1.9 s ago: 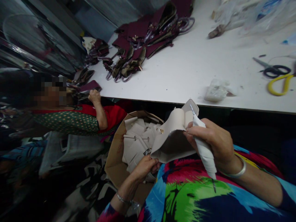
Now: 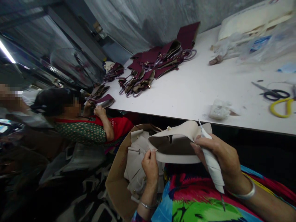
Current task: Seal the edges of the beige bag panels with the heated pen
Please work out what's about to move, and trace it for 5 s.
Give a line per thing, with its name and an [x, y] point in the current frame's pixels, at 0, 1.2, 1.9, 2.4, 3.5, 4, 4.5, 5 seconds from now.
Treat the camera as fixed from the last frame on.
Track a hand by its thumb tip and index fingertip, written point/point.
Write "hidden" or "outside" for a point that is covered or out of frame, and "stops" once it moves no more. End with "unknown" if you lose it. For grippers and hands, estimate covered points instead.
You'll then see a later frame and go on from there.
white wrapped pen tool: [212, 162] [266, 133] [261, 113] [249, 117] [250, 120] [251, 121] [249, 120] [258, 120]
beige bag with gold clasp: [178, 143] [147, 140] [202, 142] [201, 138] [198, 140] stops
left hand: [154, 150]/[156, 151] [146, 108]/[145, 110] [209, 122]/[208, 125] [208, 121]/[207, 124] [207, 122]/[207, 124] stops
right hand: [196, 147]/[193, 146] [238, 120]/[230, 118] [235, 107]/[235, 108] [226, 111]/[226, 109] [226, 114]/[227, 111] [227, 114]/[228, 112] [227, 113]/[227, 111] [229, 113]/[229, 112]

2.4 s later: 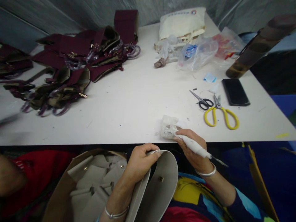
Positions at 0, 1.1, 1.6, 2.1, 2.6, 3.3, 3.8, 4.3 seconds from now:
white wrapped pen tool: [196, 147] [197, 151] [198, 152] [196, 151] [204, 155] [188, 149] [205, 151] [178, 179]
beige bag with gold clasp: [155, 187] [152, 189] [152, 190] [152, 191] [151, 192] [147, 198] [149, 195] [146, 219]
left hand: [161, 153]/[161, 155] [160, 153]/[161, 154] [159, 154]/[160, 154] [159, 153]/[160, 154] [159, 153]/[159, 154] [154, 157]/[155, 158] [153, 154]/[153, 155] [156, 168]/[155, 166]
right hand: [176, 139]/[175, 136] [176, 142]/[176, 138] [177, 142]/[177, 138] [177, 141]/[177, 138] [178, 144]/[178, 143] [169, 150]/[168, 153] [184, 139]/[184, 135] [159, 172]/[159, 161]

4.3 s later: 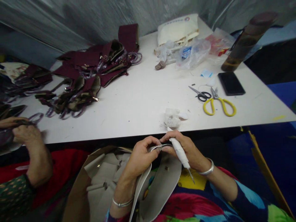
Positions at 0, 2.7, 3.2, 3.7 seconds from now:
white wrapped pen tool: [180, 153] hidden hidden outside
beige bag with gold clasp: hidden [104, 221] outside outside

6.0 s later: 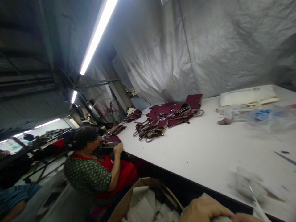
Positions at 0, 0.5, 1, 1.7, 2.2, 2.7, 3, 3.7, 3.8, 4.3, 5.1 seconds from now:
white wrapped pen tool: hidden hidden outside outside [287, 204] [283, 213] outside [292, 201] [287, 197] [294, 217] [289, 212]
beige bag with gold clasp: hidden [218, 218] outside outside outside outside outside outside outside outside outside

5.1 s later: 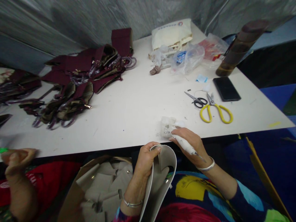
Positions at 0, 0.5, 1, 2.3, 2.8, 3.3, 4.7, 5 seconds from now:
white wrapped pen tool: [186, 146] [182, 143] [184, 136] hidden hidden [186, 180] [189, 193] [188, 192]
beige bag with gold clasp: [159, 181] [158, 183] [158, 183] [167, 168] [163, 183] [167, 186] outside outside
left hand: [163, 148]/[161, 147] [162, 148]/[160, 149] [163, 150]/[160, 149] [163, 163]/[164, 164] [160, 174]/[162, 176] [161, 176]/[163, 175] [167, 178]/[168, 175] [166, 177]/[167, 174]
right hand: [172, 139]/[171, 136] [170, 138]/[171, 135] [170, 141]/[170, 144] unknown

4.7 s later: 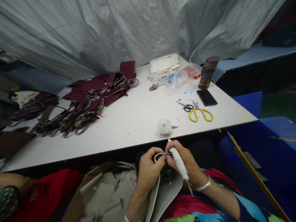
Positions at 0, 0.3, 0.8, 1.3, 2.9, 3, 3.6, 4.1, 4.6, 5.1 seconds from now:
white wrapped pen tool: [179, 163] [178, 163] [177, 160] [176, 159] [199, 167] [196, 170] [171, 165] [176, 161] [178, 160] [189, 146]
beige bag with gold clasp: [163, 190] [163, 191] [162, 192] [150, 174] outside outside [141, 196] [146, 192] [152, 189] [146, 176]
left hand: [164, 157]/[165, 156] [163, 156]/[164, 155] [164, 158]/[164, 153] [123, 167]/[126, 164] outside [30, 196]/[52, 202] [146, 147]/[141, 160] [150, 146]/[144, 163] [163, 158]/[166, 147] [155, 142]/[154, 144]
right hand: [168, 158]/[167, 154] [168, 157]/[167, 154] [167, 159]/[165, 152] [169, 154]/[167, 151] [178, 153]/[181, 150] [172, 158]/[175, 152] [160, 166]/[160, 155] [162, 157]/[163, 152] [164, 152]/[165, 149] [176, 139]/[175, 135]

